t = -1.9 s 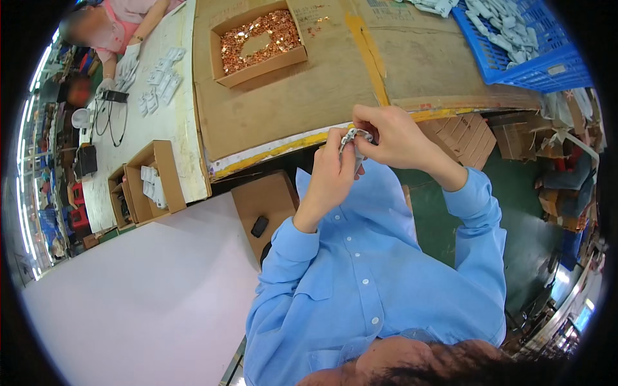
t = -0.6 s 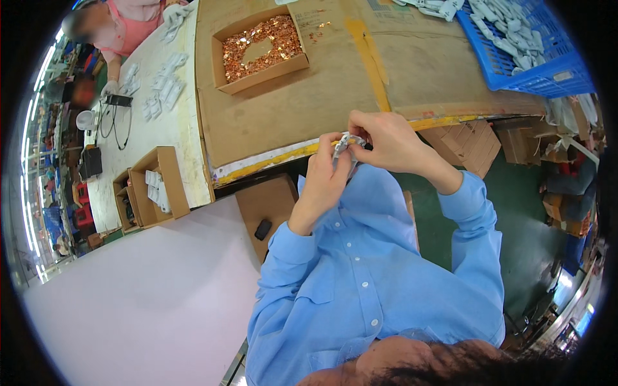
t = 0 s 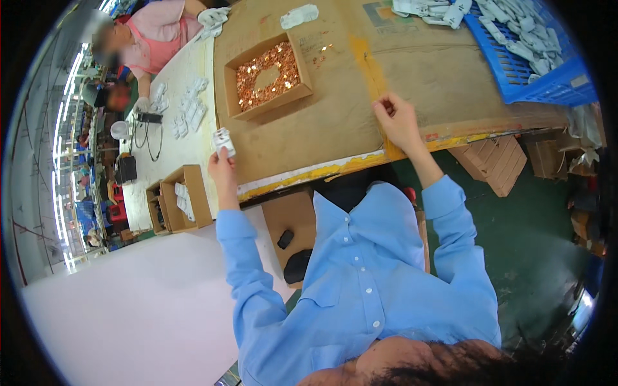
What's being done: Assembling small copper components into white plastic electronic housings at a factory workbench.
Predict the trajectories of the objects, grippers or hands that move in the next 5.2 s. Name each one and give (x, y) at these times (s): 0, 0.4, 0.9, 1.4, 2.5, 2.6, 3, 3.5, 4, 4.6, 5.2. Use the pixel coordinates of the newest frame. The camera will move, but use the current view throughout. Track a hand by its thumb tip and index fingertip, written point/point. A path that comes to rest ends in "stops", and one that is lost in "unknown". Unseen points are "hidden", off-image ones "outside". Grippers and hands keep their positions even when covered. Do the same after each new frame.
white plastic housing: (223, 143) (182, 129) (176, 127) stops
white plastic housing: hidden hidden hidden hidden (464, 24) (469, 20) (390, 52) (291, 149) (268, 144) (266, 146) (265, 149)
left hand: (223, 146)/(225, 149) (202, 131)/(184, 134) (263, 147)/(245, 139) (272, 159)/(254, 151) (270, 166)/(254, 157) (271, 165)/(255, 156) (273, 159)/(255, 152) (293, 150)/(291, 143) (266, 149)/(267, 144) (265, 152)/(260, 148) (263, 153)/(259, 149)
right hand: (374, 105)/(378, 106) (367, 105)/(370, 105) (372, 97)/(376, 96) (450, 37)/(442, 13) (468, 29)/(464, 16) (472, 25)/(469, 13) (404, 40)/(401, 30) (293, 134)/(289, 127) (284, 53)/(284, 51) (293, 55)/(290, 55) (274, 61)/(275, 60)

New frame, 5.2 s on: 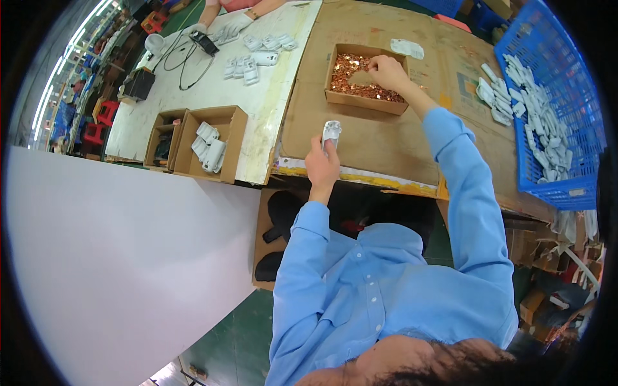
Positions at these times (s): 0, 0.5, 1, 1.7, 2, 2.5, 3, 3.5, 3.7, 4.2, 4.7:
white plastic housing: (331, 137) (332, 136) (374, 211) (391, 228) (391, 227) (399, 235) (406, 246) (407, 251) (409, 251) (410, 249) (395, 233)
left hand: (329, 140)/(324, 135) (328, 136)/(321, 131) (374, 208)/(371, 198) (388, 231)/(390, 209) (386, 232)/(388, 211) (389, 238)/(391, 214) (395, 244)/(400, 227) (396, 239)/(398, 231) (397, 240)/(399, 232) (400, 239)/(403, 232) (395, 229)/(399, 223)
right hand: (375, 70)/(373, 69) (393, 143)/(390, 143) (405, 217)/(404, 213) (390, 224)/(392, 221) (390, 225)/(392, 222) (395, 226)/(397, 224) (399, 231)/(409, 226) (401, 240)/(407, 234) (402, 239)/(407, 235) (403, 238)/(409, 236) (398, 226)/(405, 222)

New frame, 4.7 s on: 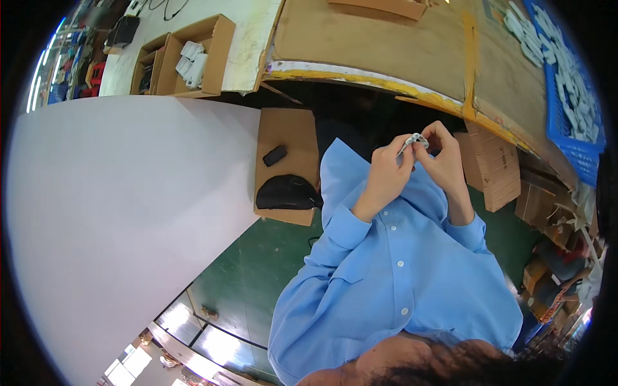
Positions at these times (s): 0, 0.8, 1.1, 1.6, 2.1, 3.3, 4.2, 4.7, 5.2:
white plastic housing: (413, 147) (402, 135) (416, 119) (430, 105) (381, 63) outside stops
white plastic housing: hidden hidden hidden hidden hidden (434, 43) (344, 40) (344, 46) (349, 54)
left hand: (412, 146)/(417, 140) (407, 137)/(411, 128) (421, 118)/(426, 112) (437, 104)/(440, 98) (379, 63)/(373, 56) (375, 44)/(382, 50) (346, 33)/(351, 34) (346, 39)/(352, 36) (353, 48)/(355, 44)
right hand: (416, 144)/(424, 140) (412, 135)/(420, 129) (427, 118)/(436, 114) (442, 104)/(450, 101) (474, 69)/(478, 60) (441, 71)/(445, 68) outside outside outside

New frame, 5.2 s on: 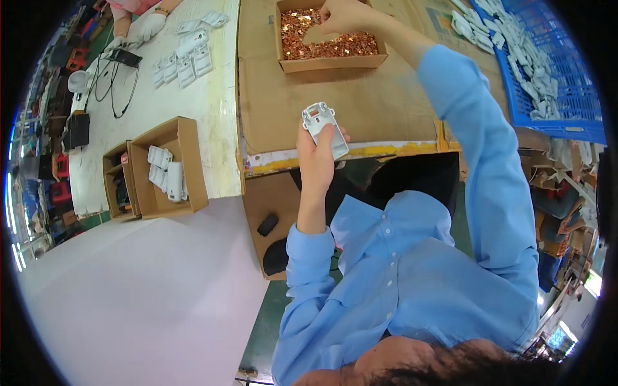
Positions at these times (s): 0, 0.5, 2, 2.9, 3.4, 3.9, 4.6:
white plastic housing: (325, 130) (409, 146) (417, 172) (412, 173) (405, 170) (392, 164) (389, 160)
left hand: (329, 124)/(328, 116) (416, 148)/(415, 132) (416, 169)/(416, 162) (415, 173)/(414, 161) (408, 170)/(406, 157) (400, 164)/(392, 148) (400, 162)/(387, 147)
right hand: (333, 36)/(334, 30) (424, 143)/(421, 139) (426, 170)/(429, 162) (421, 173)/(425, 162) (415, 172)/(415, 159) (420, 166)/(423, 155) (403, 165)/(406, 157)

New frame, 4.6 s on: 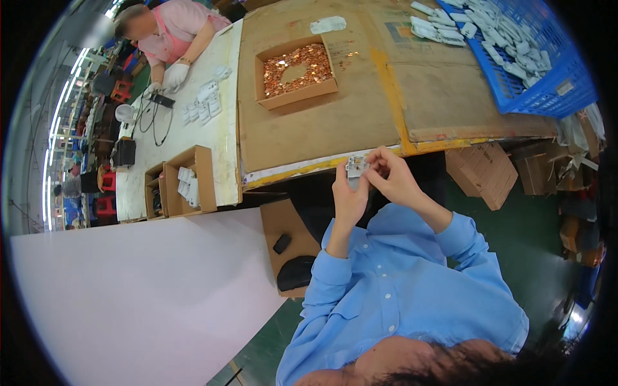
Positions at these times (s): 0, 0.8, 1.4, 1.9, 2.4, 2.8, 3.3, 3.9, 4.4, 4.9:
white plastic housing: (355, 170) (226, 133) (206, 118) (210, 107) hidden hidden hidden hidden hidden hidden
white plastic housing: hidden hidden hidden hidden (435, 38) (369, 91) (331, 171) (310, 184) stops
left hand: (366, 171)/(356, 159) (233, 130)/(215, 129) (217, 120)/(213, 120) (219, 103)/(211, 102) (269, 152)/(265, 148) (317, 142)/(314, 137) (319, 169)/(319, 160) (312, 186)/(310, 175) (307, 184)/(306, 173) (313, 186)/(311, 176)
right hand: (367, 173)/(370, 165) (399, 110)/(400, 109) (395, 116)/(397, 114) (451, 56)/(454, 54) (439, 47)/(441, 47) (392, 102)/(394, 96) (339, 135)/(331, 127) (294, 73)/(302, 68) stops

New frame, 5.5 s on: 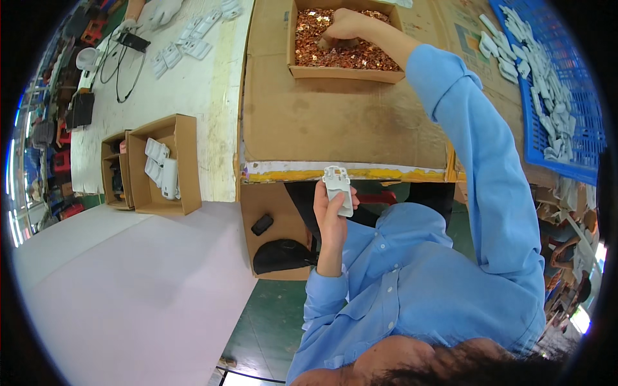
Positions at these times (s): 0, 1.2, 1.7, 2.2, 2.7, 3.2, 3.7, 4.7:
white plastic housing: (338, 190) (441, 200) (438, 209) (444, 211) (443, 209) (437, 205) (435, 207) (412, 200)
left hand: (341, 193)/(336, 176) (440, 213)/(441, 180) (437, 208)/(437, 194) (445, 209)/(444, 201) (445, 206)/(443, 201) (438, 205)/(438, 199) (437, 208)/(436, 193) (416, 198)/(412, 188)
right hand: (326, 39)/(337, 39) (448, 199)/(452, 195) (444, 207)/(456, 196) (451, 211)/(459, 203) (449, 205)/(458, 199) (444, 206)/(452, 197) (445, 207)/(453, 198) (425, 197)/(431, 187)

